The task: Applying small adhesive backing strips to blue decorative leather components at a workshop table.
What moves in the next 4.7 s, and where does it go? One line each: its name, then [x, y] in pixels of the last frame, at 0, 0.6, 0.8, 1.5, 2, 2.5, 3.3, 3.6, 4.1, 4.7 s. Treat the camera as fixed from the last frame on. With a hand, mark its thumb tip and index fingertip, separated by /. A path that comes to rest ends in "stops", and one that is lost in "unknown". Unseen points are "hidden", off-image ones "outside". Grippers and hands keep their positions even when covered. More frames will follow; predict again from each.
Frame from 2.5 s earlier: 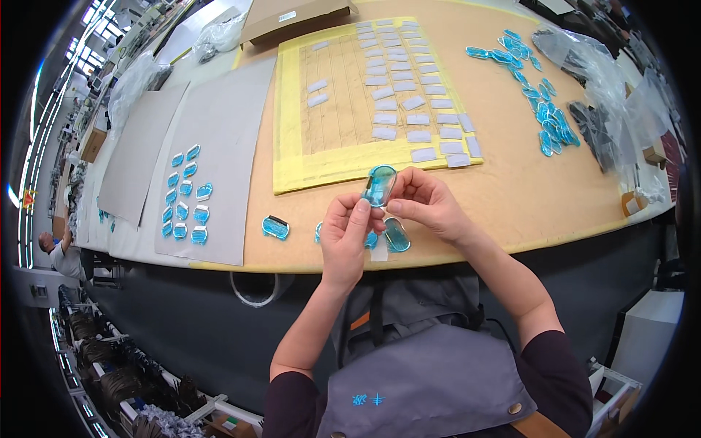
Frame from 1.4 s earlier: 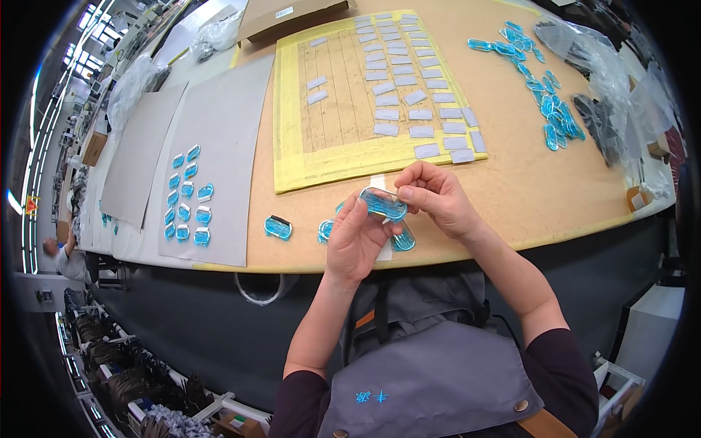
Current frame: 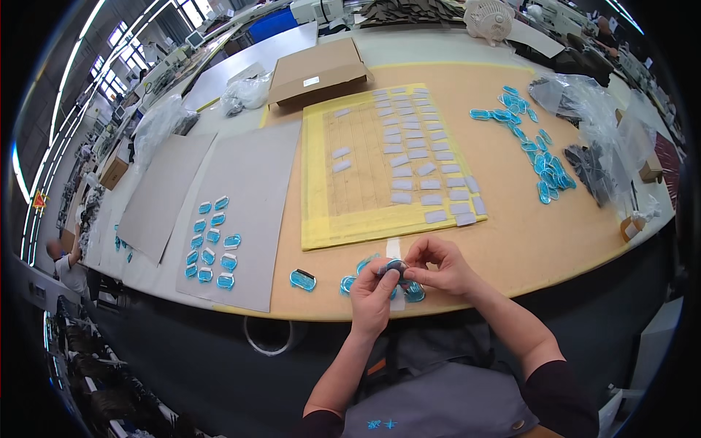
blue oval metal-rimmed buckle: [392, 269] [394, 282] [392, 282] [392, 282] [387, 279] [376, 271] stops
left hand: [395, 274]/[398, 266] [390, 288]/[393, 274] [392, 290]/[391, 276] [396, 297]/[392, 280] [387, 291]/[385, 274] [368, 281]/[372, 264] [368, 277]/[374, 265] [362, 275]/[369, 263] stops
right hand: [409, 274]/[410, 262] [408, 279]/[410, 268] [408, 278]/[410, 268] [407, 253]/[409, 249] [407, 198]/[407, 192] [394, 207]/[390, 200] [358, 219]/[356, 215] [348, 215]/[346, 213] [357, 217]/[348, 210] [358, 216]/[352, 210]

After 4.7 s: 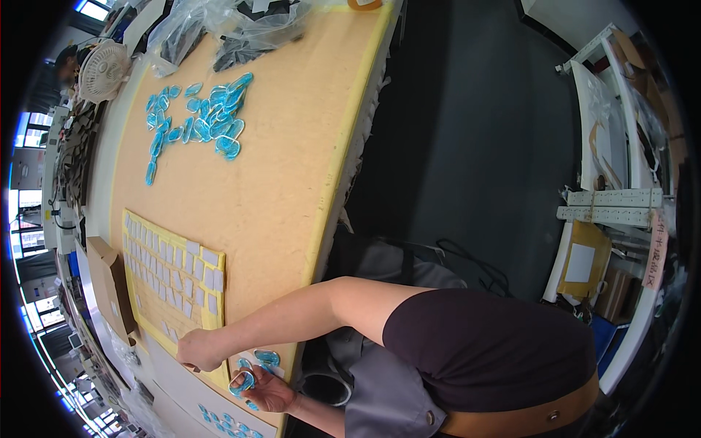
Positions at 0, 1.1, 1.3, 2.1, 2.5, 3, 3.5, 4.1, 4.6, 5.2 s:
blue oval metal-rimmed buckle: [242, 381] [227, 376] [227, 376] [230, 374] [240, 373] [236, 380] [209, 367] [222, 381] stops
small grey adhesive strip: hidden [209, 381] [212, 386] [221, 385] [227, 384] [222, 388] [197, 378] [204, 387] stops
left hand: [243, 394]/[235, 383] [226, 378]/[223, 373] [227, 378]/[222, 372] [232, 371]/[225, 370] [241, 369]/[231, 371] [236, 376]/[228, 378] [216, 367]/[210, 374] [224, 373]/[212, 378] stops
right hand: [205, 364]/[199, 366] [218, 366]/[219, 361] [222, 371]/[223, 366] [223, 370]/[227, 368] [233, 368]/[233, 363] [232, 367]/[231, 362] [210, 359]/[202, 353] [221, 366]/[213, 364] stops

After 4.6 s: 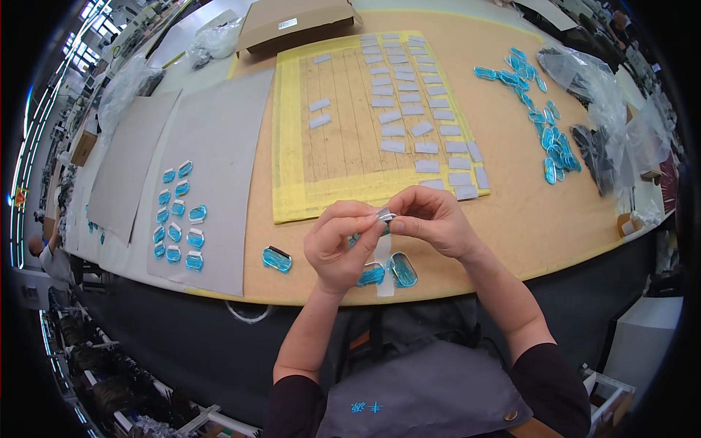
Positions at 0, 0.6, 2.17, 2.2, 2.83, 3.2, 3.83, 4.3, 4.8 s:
blue oval metal-rimmed buckle: [372, 229] [371, 227] [374, 230] [374, 230] [382, 226] [387, 223] stops
left hand: [379, 226]/[373, 219] [378, 224]/[372, 220] [380, 225]/[374, 219] [381, 226]/[375, 220] [386, 235]/[371, 213] [386, 232]/[374, 206] [379, 226]/[374, 204] [376, 223]/[372, 207] [373, 222]/[370, 210]
right hand: [394, 226]/[387, 209] [393, 225]/[389, 214] [394, 223]/[392, 217] [394, 223]/[392, 217] [405, 217]/[405, 210] [408, 214]/[409, 207] [410, 213]/[411, 206] [408, 215]/[410, 210] [406, 217]/[408, 210]

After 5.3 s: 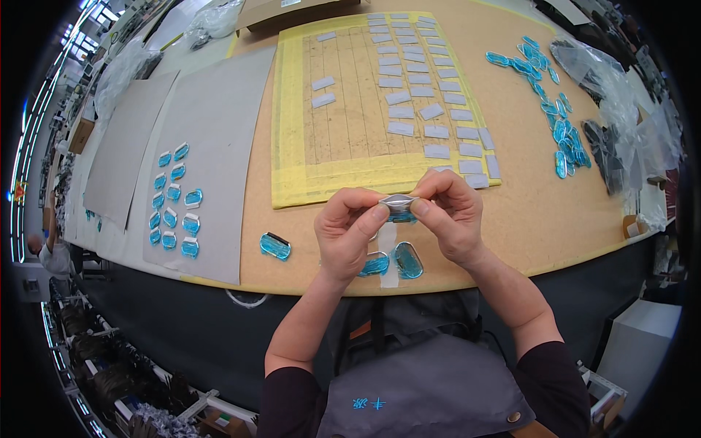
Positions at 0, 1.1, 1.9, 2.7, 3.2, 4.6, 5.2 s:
blue oval metal-rimmed buckle: [399, 211] [400, 206] [402, 209] [393, 213] [389, 213] [382, 218] [374, 210]
small grey adhesive strip: [398, 201] [399, 198] [399, 201] [392, 203] [392, 203] [383, 209] [386, 200]

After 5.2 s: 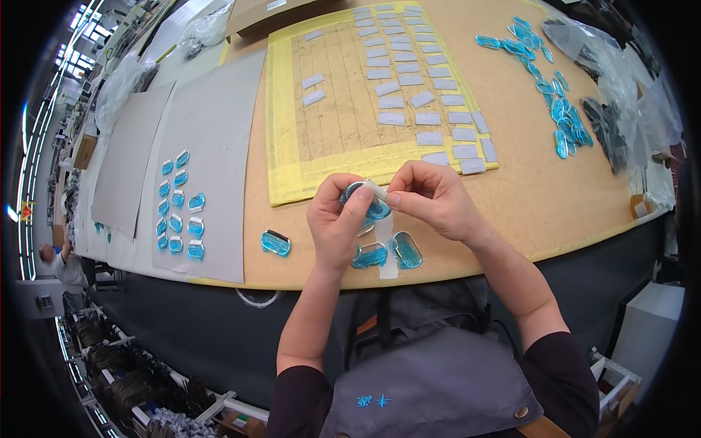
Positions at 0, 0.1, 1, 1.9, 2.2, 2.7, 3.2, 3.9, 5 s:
blue oval metal-rimmed buckle: [366, 201] [367, 202] [371, 209] [380, 213] [381, 192] [379, 202] stops
small grey adhesive strip: [377, 191] [378, 191] [388, 207] [394, 225] [395, 195] [380, 189] [382, 191] [382, 195] [376, 195]
left hand: [365, 191]/[364, 185] [365, 191]/[365, 186] [371, 195]/[374, 193] [376, 209]/[384, 194] [395, 211]/[385, 185] [375, 199]/[380, 192] [374, 198]/[376, 191] [375, 202]/[377, 197] [371, 202]/[370, 198]
right hand: [392, 201]/[396, 197] [392, 201]/[396, 198] [391, 210]/[398, 213] [394, 211]/[404, 223] [405, 181]/[411, 194] [394, 198]/[396, 190] [393, 196]/[396, 194] [405, 176]/[400, 183] [394, 204]/[398, 196]

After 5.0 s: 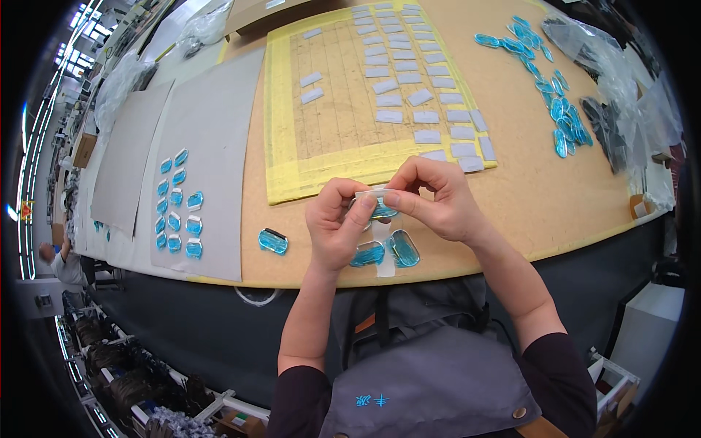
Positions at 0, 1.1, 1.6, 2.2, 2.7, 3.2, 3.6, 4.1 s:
blue oval metal-rimmed buckle: [378, 206] [377, 205] [345, 231] [343, 241] [331, 244] [335, 270] [339, 283] hidden
small grey adhesive strip: [373, 194] [379, 190] hidden hidden [343, 232] [349, 265] [355, 281] hidden
left hand: [368, 201]/[367, 196] [362, 194]/[359, 184] [377, 193]/[376, 192] [370, 200]/[371, 197] [359, 204]/[362, 203] [372, 220]/[377, 225] [381, 240]/[380, 240] [190, 171]/[190, 173]
right hand: [391, 202]/[395, 195] [388, 198]/[392, 191] [392, 195]/[397, 194] [388, 194]/[392, 195] [383, 209]/[393, 211] [386, 220]/[394, 226] [386, 226]/[398, 236] [377, 218]/[380, 223]

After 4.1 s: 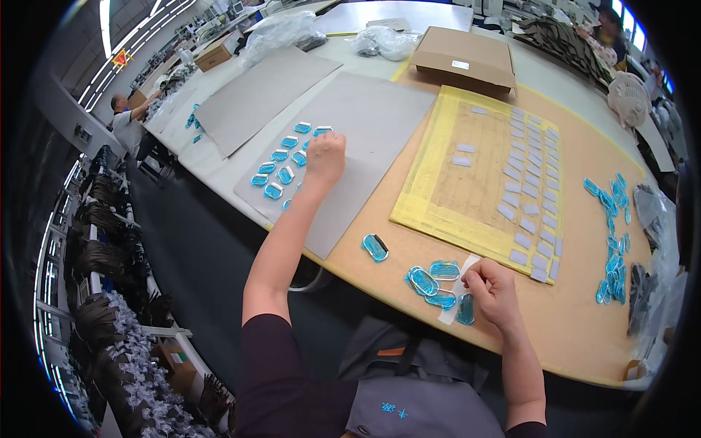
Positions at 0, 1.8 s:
left hand: [338, 146]/[337, 147] [496, 135]/[494, 136]

